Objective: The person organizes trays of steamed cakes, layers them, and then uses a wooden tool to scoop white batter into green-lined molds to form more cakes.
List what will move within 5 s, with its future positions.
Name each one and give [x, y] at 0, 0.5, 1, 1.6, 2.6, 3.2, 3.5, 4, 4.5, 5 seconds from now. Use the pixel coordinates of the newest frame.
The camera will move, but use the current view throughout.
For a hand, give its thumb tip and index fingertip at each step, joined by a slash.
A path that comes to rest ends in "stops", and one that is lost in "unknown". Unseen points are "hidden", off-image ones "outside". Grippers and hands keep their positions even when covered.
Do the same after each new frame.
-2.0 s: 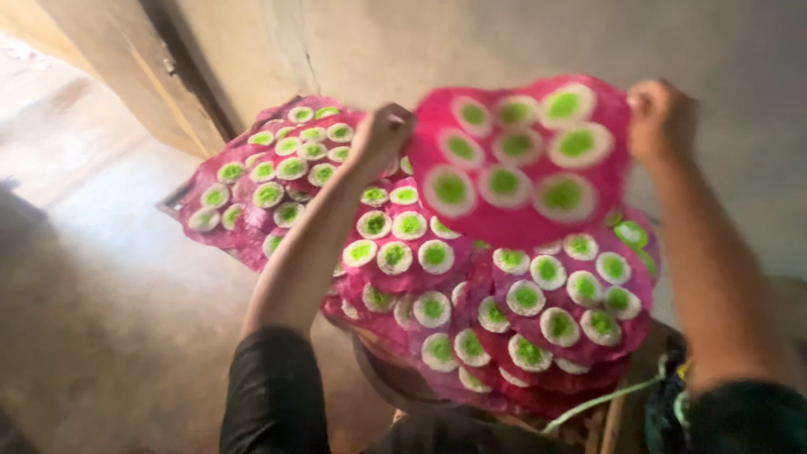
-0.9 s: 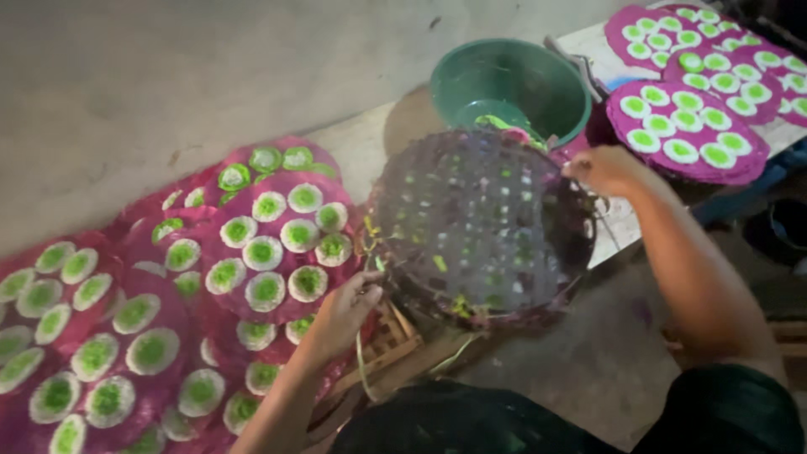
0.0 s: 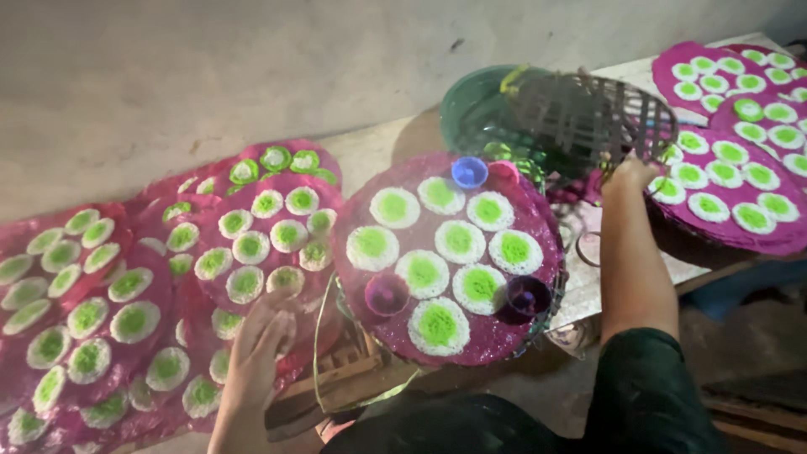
pink sheet of cakes: [448, 256] [448, 256] [448, 256] [448, 256] [469, 249] [512, 246] [458, 222] [203, 225] [180, 229] [180, 229]
woven tray with thin teal string: [555, 296] [555, 296] [555, 296] [555, 296] [555, 296] [555, 296] [555, 296] [555, 296] [555, 296] [469, 248]
small blue cup mold: [469, 173] [469, 173] [460, 157] [499, 258] [598, 281] stops
left hand: [284, 316]/[293, 292] [267, 320]/[271, 301] [266, 315]/[276, 298] [300, 289]/[311, 274] [362, 238]/[359, 215] [407, 238]/[407, 210] [377, 217]/[367, 179] [77, 221]/[77, 212] [273, 268]/[284, 253] [371, 277]/[365, 266]
right hand: [637, 150]/[644, 143] [620, 168]/[643, 157] [466, 181]/[448, 140] [501, 290]/[482, 234] [572, 204]/[575, 198] [557, 210]/[567, 211] unknown

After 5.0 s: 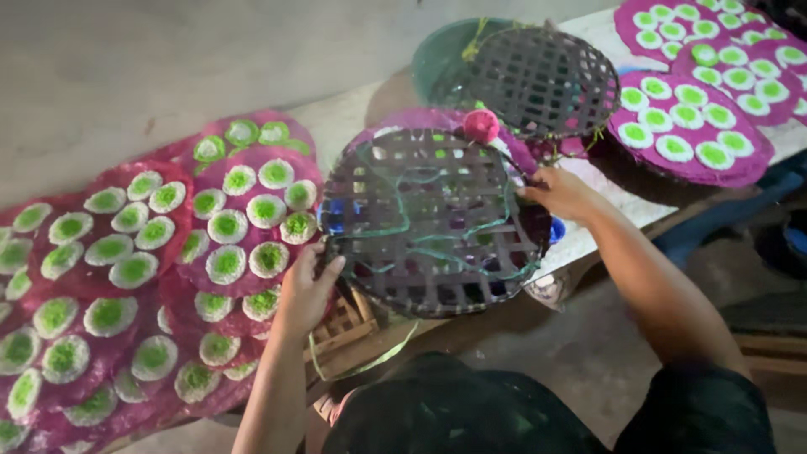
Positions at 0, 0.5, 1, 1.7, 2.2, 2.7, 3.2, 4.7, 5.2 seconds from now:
woven tray with thin teal string: [435, 221] [463, 215] [457, 214] [451, 217] [444, 226] [439, 228] [438, 222] [628, 55] [651, 57]
left hand: [339, 260]/[332, 251] [319, 247]/[315, 226] [311, 257]/[310, 243] [321, 264]/[309, 239] [321, 263]/[312, 236] [317, 257]/[304, 232] [324, 244]/[318, 220] [482, 139]/[457, 125] [441, 143]/[435, 143]
right hand: [523, 193]/[531, 191] [541, 178]/[542, 175] [538, 194]/[534, 180] [556, 195]/[550, 182] [475, 126]/[472, 121] [468, 133]/[465, 122] [468, 131]/[465, 116] [641, 123]/[655, 104] [638, 137]/[640, 128]

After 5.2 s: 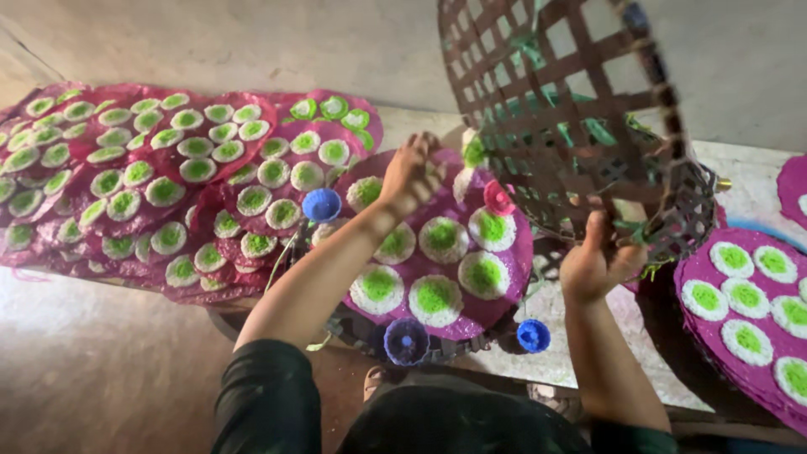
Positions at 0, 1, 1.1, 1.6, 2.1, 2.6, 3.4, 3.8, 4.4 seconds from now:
woven tray with thin teal string: [561, 113] [644, 98] [667, 91] [605, 175] [615, 174] stops
small pink cup mold: [499, 198] [499, 198] [499, 198] [499, 198] [499, 198] [499, 198] [499, 198] [499, 198] [514, 184]
broken green and white cake: [472, 149] [478, 131] [472, 166] [472, 166] [478, 164] [467, 172] [589, 239] hidden hidden
left hand: [436, 152]/[433, 151] [474, 148]/[482, 137] [452, 159]/[463, 159] [430, 166]/[434, 168] [430, 176]/[440, 178] [385, 186]/[396, 182] [251, 268]/[260, 257] [243, 242]/[245, 232] [286, 270]/[287, 258]
right hand: [595, 213]/[600, 203] [682, 202]/[713, 194] [689, 200]/[724, 198] [596, 208]/[571, 183] [486, 158]/[484, 145] [476, 178]/[469, 172] [656, 243]/[607, 231] [549, 276]/[546, 259] [523, 190]/[522, 163]

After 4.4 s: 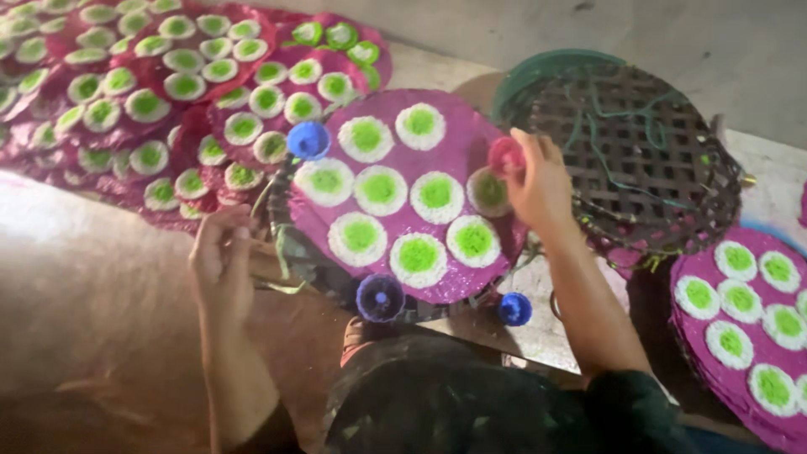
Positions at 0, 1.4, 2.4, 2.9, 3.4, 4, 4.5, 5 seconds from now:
pink sheet of cakes: [406, 195] [406, 195] [387, 209] [408, 201] [281, 69] [222, 62] stops
woven tray with green and red ribbons: [334, 288] [334, 288] [334, 288] [334, 288] [334, 288] [334, 288] [312, 188] [324, 188]
small pink cup mold: [506, 156] [339, 136] [463, 299] stops
left hand: [245, 229]/[246, 216] [255, 218]/[253, 201] [281, 223]/[270, 217] [292, 215]/[276, 193] outside [189, 151]/[198, 144] [208, 212]/[205, 186] [209, 200]/[219, 170]
right hand: [516, 162]/[518, 132] [342, 174]/[340, 114] [481, 173]/[487, 151] [490, 156]/[502, 153] unknown

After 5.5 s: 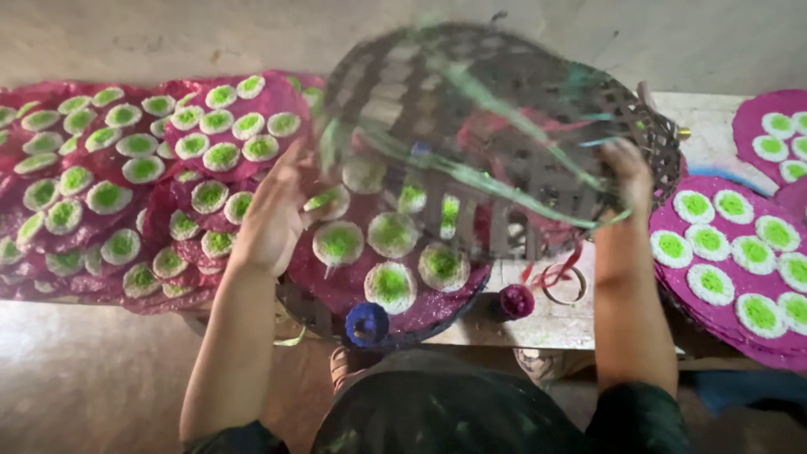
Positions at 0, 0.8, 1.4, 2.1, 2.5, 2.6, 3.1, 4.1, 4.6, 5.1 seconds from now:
dark pink sheet of cakes: [385, 246] [385, 246] [385, 246] [385, 246] [385, 246] [385, 246] [436, 241] [145, 210] stops
woven tray with green and red ribbons: [479, 145] [581, 147] stops
dark tightly woven tray: [378, 277] [378, 277] [378, 277] [378, 277] [378, 277] [378, 277] [378, 277] [378, 277] [364, 242] [424, 182]
small green cup mold: hidden [290, 219] [388, 343] hidden hidden hidden hidden hidden hidden hidden
small indigo cup mold: [422, 154] [435, 145] [401, 338] [532, 317] [528, 307] stops
left hand: [289, 183]/[301, 156] [308, 233]/[280, 189] [376, 371]/[392, 317] [412, 315]/[393, 259] [289, 263]/[273, 237] [297, 259]/[287, 238] [337, 238]/[325, 231] [101, 250]/[108, 238] [289, 288]/[283, 271] [253, 243]/[253, 215]
right hand: [609, 145]/[612, 135] [430, 153]/[446, 114] [398, 361]/[380, 295] [522, 335]/[535, 291] [526, 281]/[538, 248] [518, 250]/[523, 222] [528, 214]/[538, 213] [416, 163]/[414, 132] [485, 205]/[499, 187] [577, 164]/[572, 156]

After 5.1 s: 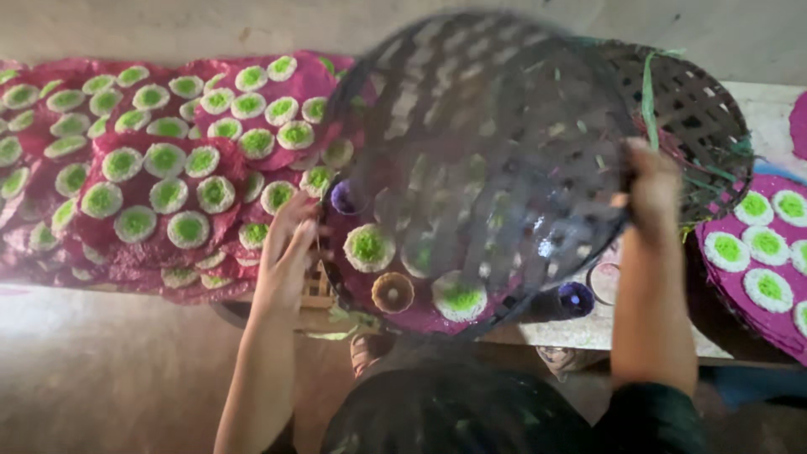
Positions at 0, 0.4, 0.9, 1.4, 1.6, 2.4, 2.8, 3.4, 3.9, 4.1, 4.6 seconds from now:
pink sheet of cakes: [429, 252] [429, 252] [429, 252] [429, 252] [429, 252] [429, 252] [453, 248] [250, 153] [48, 175] stops
dark tightly woven tray: [479, 170] [673, 124] [685, 135] stops
small violet cup mold: [347, 197] [368, 197] [418, 291] hidden hidden hidden hidden hidden hidden hidden hidden
small navy cup mold: hidden [526, 162] [518, 156] [505, 293] [609, 274] hidden hidden hidden hidden hidden [549, 272]
left hand: [309, 232]/[307, 203] [384, 213]/[354, 168] [426, 314]/[425, 263] [494, 322]/[480, 249] [512, 315]/[493, 241] [374, 197]/[365, 174] [395, 190]/[392, 183] [109, 137]/[124, 141] [119, 359]/[115, 356] [170, 332]/[168, 327] [302, 235]/[296, 214]
right hand: [642, 155]/[635, 145] [765, 172]/[791, 159] [513, 175]/[518, 128] [490, 320]/[491, 259] [576, 292]/[594, 251] [560, 244]/[571, 223] [578, 225]/[581, 224] [333, 42]/[335, 44] [169, 207]/[162, 196] [227, 239]/[218, 221] [497, 308]/[515, 288]

